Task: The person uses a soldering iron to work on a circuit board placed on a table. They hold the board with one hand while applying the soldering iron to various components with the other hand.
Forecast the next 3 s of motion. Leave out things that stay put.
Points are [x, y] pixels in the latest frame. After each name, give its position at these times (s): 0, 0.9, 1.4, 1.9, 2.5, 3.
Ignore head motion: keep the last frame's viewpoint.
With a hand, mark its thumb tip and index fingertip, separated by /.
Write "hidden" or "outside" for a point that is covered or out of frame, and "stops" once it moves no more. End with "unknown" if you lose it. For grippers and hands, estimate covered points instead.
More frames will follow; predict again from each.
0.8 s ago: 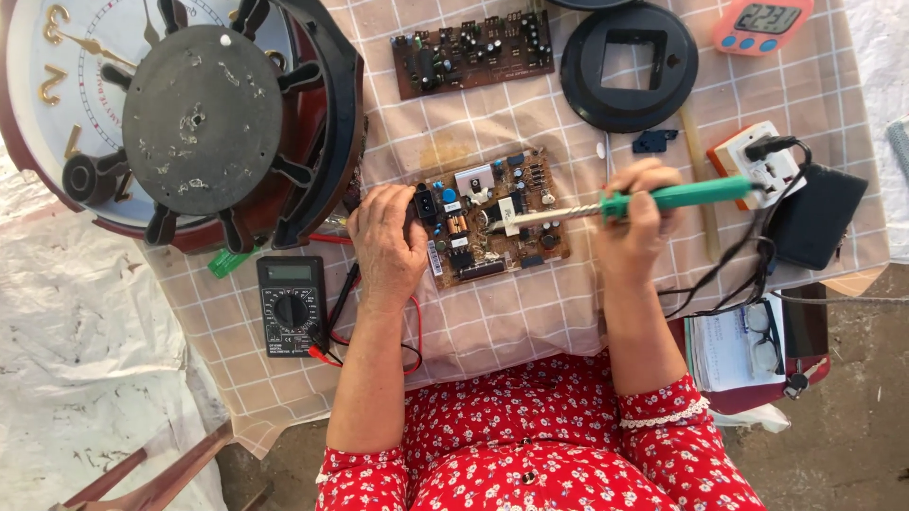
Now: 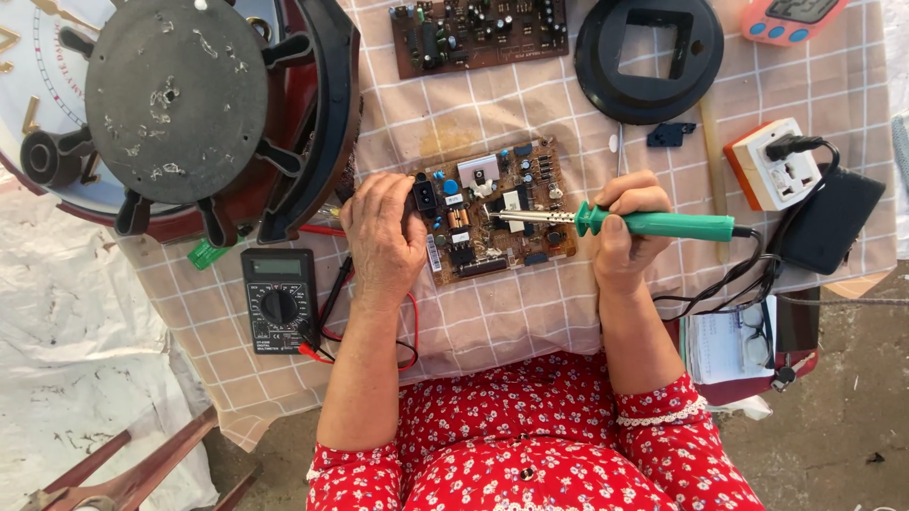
green-handled soldering iron: [614, 221] [614, 222] [614, 219] [667, 212] [668, 197] [668, 201]
right hand: [612, 217]/[619, 217] [610, 217]/[618, 216] [611, 215]/[619, 215] [687, 204]/[682, 211] [690, 186]/[677, 179] [668, 190]/[659, 191]

